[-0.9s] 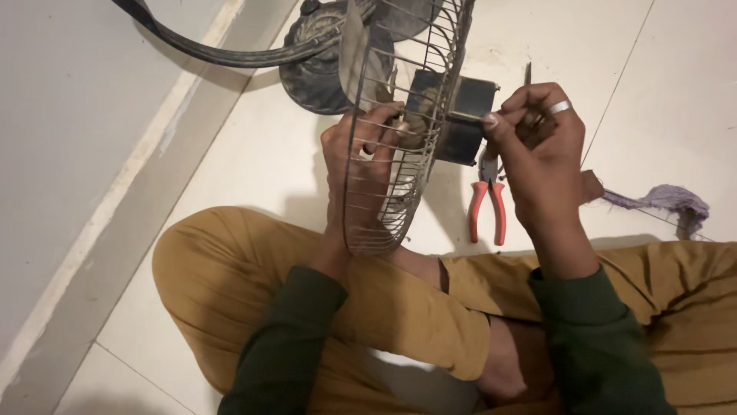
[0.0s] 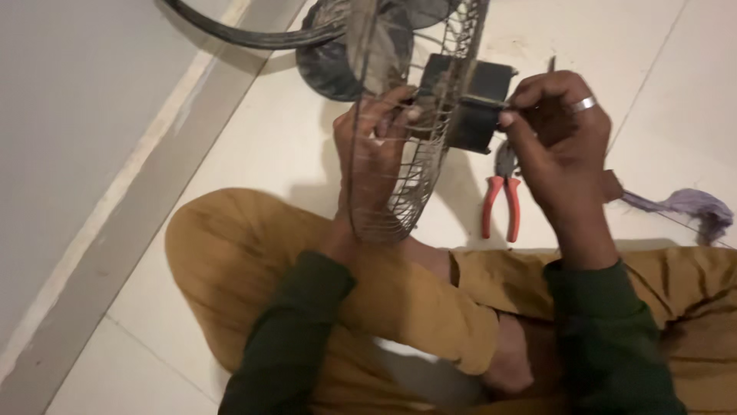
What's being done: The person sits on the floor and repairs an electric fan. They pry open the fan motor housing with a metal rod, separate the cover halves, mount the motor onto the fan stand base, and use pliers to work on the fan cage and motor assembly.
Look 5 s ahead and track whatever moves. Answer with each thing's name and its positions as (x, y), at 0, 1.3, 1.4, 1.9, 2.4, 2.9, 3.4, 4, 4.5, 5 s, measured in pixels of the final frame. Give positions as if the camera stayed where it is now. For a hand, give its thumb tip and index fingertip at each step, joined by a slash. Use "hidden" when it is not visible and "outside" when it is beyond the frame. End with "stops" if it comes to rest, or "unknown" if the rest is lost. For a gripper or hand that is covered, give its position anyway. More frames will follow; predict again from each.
wire fan cage with black motor and blades: (428, 98) (404, 98) (401, 97) (400, 95) (408, 97) (392, 93) (400, 94) (407, 93) (422, 98) (424, 68)
left hand: (418, 108)/(410, 88) (387, 111)/(391, 97) (382, 110)/(389, 97) (380, 114)/(381, 102) (396, 109)/(398, 102) (383, 109)/(384, 100) (387, 109)/(392, 102) (397, 104)/(401, 99) (398, 113)/(394, 99) (427, 98)/(424, 84)
right hand: (504, 115)/(525, 107) (489, 122)/(500, 110) (485, 125)/(497, 109) (488, 122)/(494, 113) (487, 118)/(498, 98) (490, 119)/(500, 106) (551, 117)/(557, 112) (465, 200)/(459, 194) (462, 118)/(503, 60) (435, 113)/(464, 65)

